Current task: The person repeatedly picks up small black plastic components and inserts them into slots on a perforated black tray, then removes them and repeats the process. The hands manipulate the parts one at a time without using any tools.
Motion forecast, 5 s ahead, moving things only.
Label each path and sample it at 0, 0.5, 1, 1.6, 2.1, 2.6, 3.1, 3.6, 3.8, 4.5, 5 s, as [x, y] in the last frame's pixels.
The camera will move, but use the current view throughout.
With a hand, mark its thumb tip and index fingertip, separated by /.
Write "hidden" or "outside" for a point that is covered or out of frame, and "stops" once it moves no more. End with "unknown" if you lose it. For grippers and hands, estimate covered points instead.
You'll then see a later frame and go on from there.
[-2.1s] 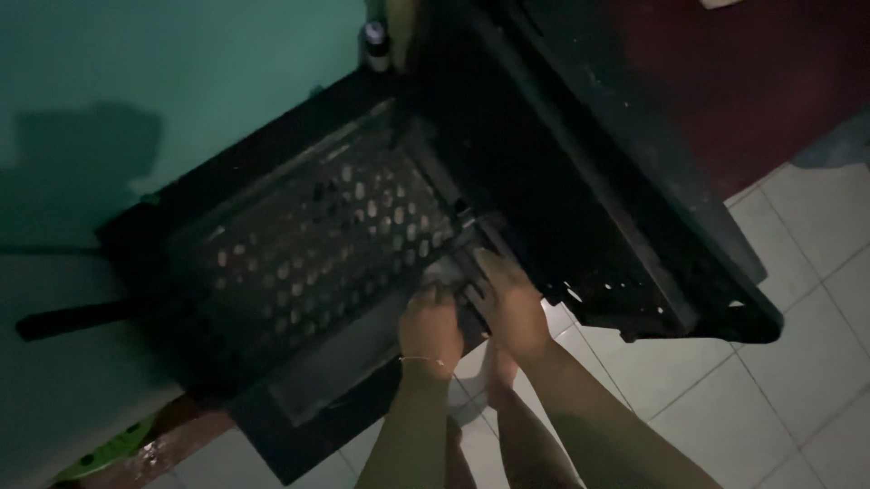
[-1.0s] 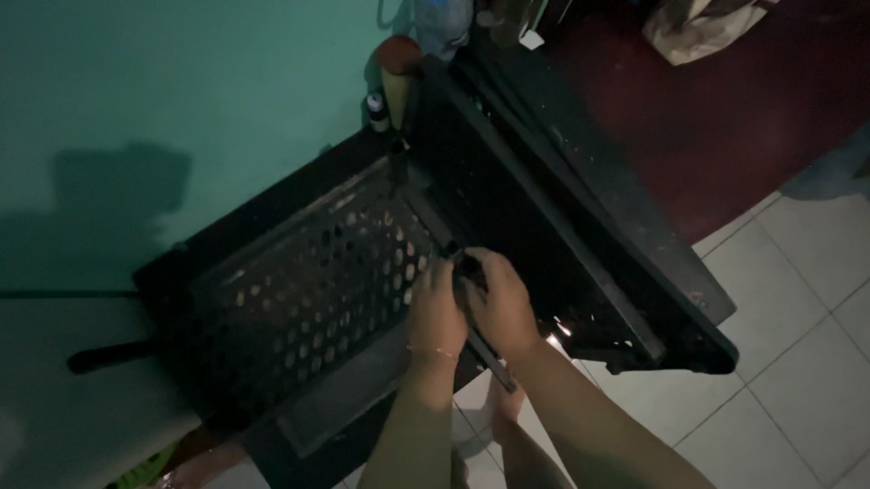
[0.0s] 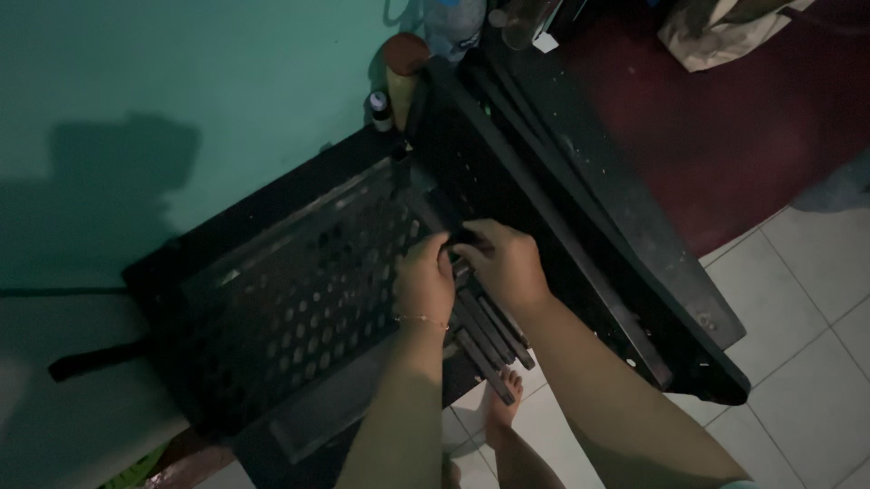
black square plastic post: hidden hidden hidden hidden hidden [462, 324] [456, 295] [402, 312] [351, 326] outside outside
left hand: [445, 252]/[445, 234] [443, 255]/[445, 237] [454, 261]/[455, 242] [458, 267]/[460, 250] [457, 267]/[459, 236] [473, 333]/[459, 314] [468, 317]/[457, 307] [413, 311]/[399, 305] [360, 320]/[345, 315] [143, 476]/[108, 475] outside
right hand: [462, 249]/[469, 220] [462, 250]/[467, 224] [468, 247]/[466, 224] [471, 249]/[470, 228] [471, 247]/[470, 221] [460, 303]/[470, 278] [467, 315]/[470, 302] [424, 328]/[407, 307] [378, 326]/[365, 306] [162, 466]/[147, 447] [157, 480]/[133, 464]

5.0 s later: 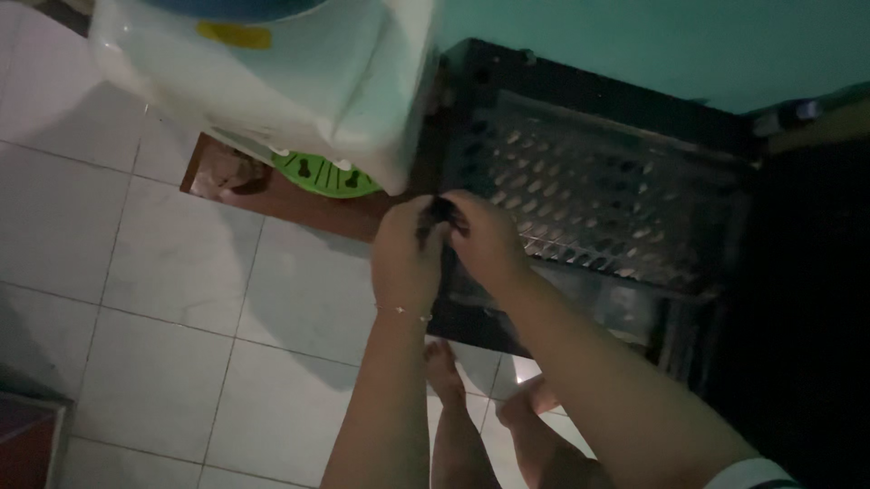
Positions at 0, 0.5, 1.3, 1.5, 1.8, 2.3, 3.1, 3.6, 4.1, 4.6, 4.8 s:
black square plastic post: [439, 215] [457, 201] [458, 201] [454, 202] [467, 208] hidden hidden [457, 242] stops
left hand: [442, 225]/[426, 199] [415, 226]/[417, 206] [419, 219]/[423, 198] [436, 211]/[439, 190] [455, 221]/[455, 188] [464, 240]/[455, 196] [496, 228]/[494, 182] [665, 269]/[650, 227] [800, 346]/[792, 307] outside outside
right hand: [446, 224]/[444, 194] [450, 216]/[463, 186] [453, 209]/[459, 188] [454, 209]/[454, 192] [456, 209]/[456, 194] [453, 207]/[452, 196] [522, 223]/[530, 177] [663, 277]/[691, 240] [792, 348]/[822, 322] [858, 393]/outside outside

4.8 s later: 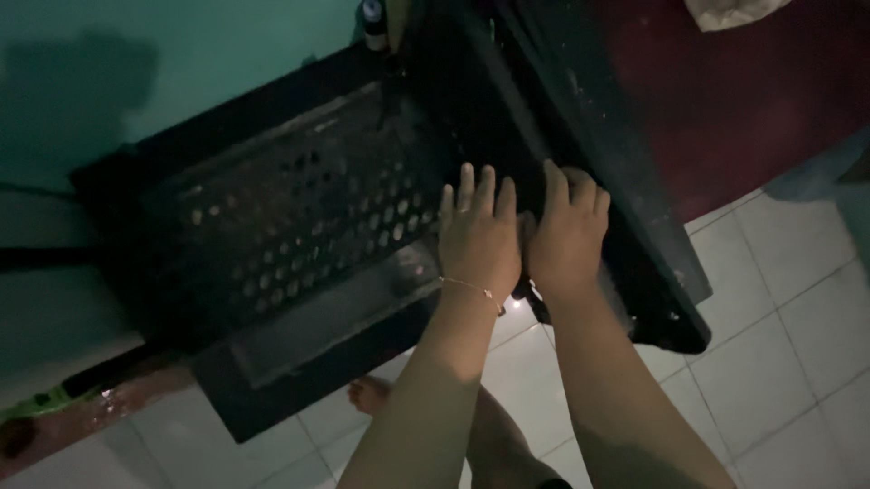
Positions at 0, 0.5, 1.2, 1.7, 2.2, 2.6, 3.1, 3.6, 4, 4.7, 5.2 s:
black perforated plastic tray: [514, 149] [507, 151] [511, 161] [512, 158] [500, 157] [493, 156] [494, 154] [482, 149] [498, 153] [552, 197] [342, 280]
stack of black perforated trays: [612, 197] [612, 197] [612, 197] [612, 197] [563, 156] [561, 149] [558, 144] [553, 152] [529, 141] stops
left hand: [518, 219]/[505, 181] [534, 213]/[532, 168] [548, 217]/[541, 172] [539, 214]/[549, 165] [546, 204]/[533, 165] [542, 204]/[529, 169] [549, 204]/[534, 168] [551, 199]/[538, 163] [556, 199]/[545, 155] [563, 223]/[573, 143] [279, 324]/[192, 242]
right hand: [530, 216]/[553, 162] [539, 213]/[557, 170] [545, 219]/[559, 175] [542, 213]/[553, 173] [566, 193]/[600, 128] [573, 187]/[586, 129] [563, 186]/[582, 124] [551, 190]/[573, 137] [576, 198]/[562, 163] [587, 246]/[595, 168] [346, 342]/[318, 267]

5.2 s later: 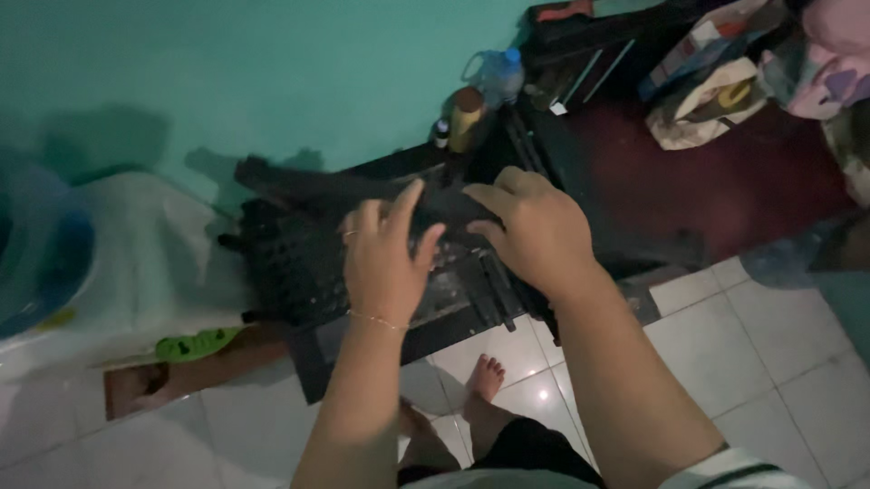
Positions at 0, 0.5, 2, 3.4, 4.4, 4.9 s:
black perforated plastic tray: [462, 217] [358, 259] [364, 258] [343, 269] [351, 258] [351, 259]
left hand: [437, 231]/[417, 182] [364, 263]/[347, 236] [334, 238]/[315, 225] [458, 144]/[446, 155] [453, 148]/[448, 150] [454, 144]/[447, 148]
right hand: [474, 230]/[470, 189] [385, 262]/[366, 227] [470, 155]/[476, 148] [461, 147]/[452, 162] [459, 154]/[465, 168] [457, 145]/[461, 157]

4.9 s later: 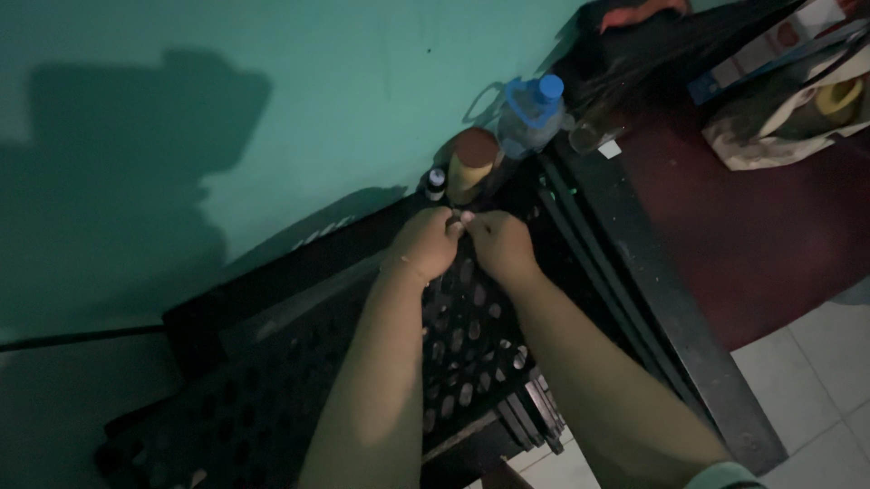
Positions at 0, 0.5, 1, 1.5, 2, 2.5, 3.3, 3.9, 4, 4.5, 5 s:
black perforated plastic tray: [333, 383] [321, 379] [325, 375] [328, 379] [342, 380] [357, 383] [365, 385] [361, 389] [358, 379] [356, 371] [354, 367]
left hand: [460, 221]/[451, 219] [453, 222]/[443, 229] [452, 223]/[440, 224] [461, 241]/[452, 206] [514, 363]/[523, 294] [543, 354]/[551, 300] [550, 353]/[553, 300] [535, 342]/[537, 280] [526, 337]/[520, 279] [478, 351]/[472, 303] [476, 348]/[470, 303]
right hand: [465, 218]/[470, 228] [456, 218]/[461, 222] [456, 219]/[464, 218] [466, 228]/[471, 231] [526, 310]/[522, 299] [554, 338]/[551, 322] [552, 327]/[545, 321] [554, 343]/[554, 304] [546, 340]/[549, 299] [506, 352]/[503, 314] [504, 340]/[501, 314]

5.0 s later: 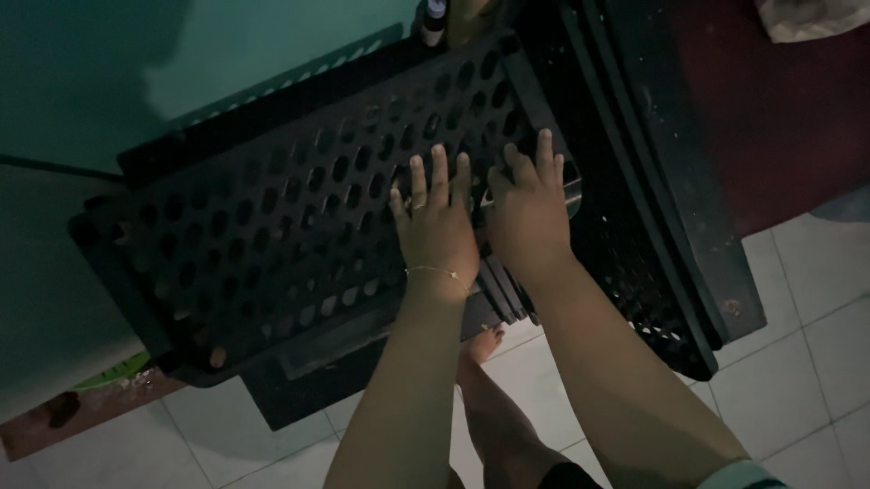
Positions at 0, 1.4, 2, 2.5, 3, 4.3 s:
black perforated plastic tray: [326, 215] [311, 231] [298, 250] [282, 241] [314, 240] [268, 455]
left hand: [464, 207]/[462, 154] [504, 126]/[485, 50] [500, 77]/[453, 71] [490, 28]/[462, 48] outside [15, 153]/outside
right hand: [495, 199]/[495, 170] [509, 38]/[512, 43] [487, 88]/[472, 73] [472, 104]/[468, 95] [617, 91]/[539, 125] [229, 214]/[268, 135]

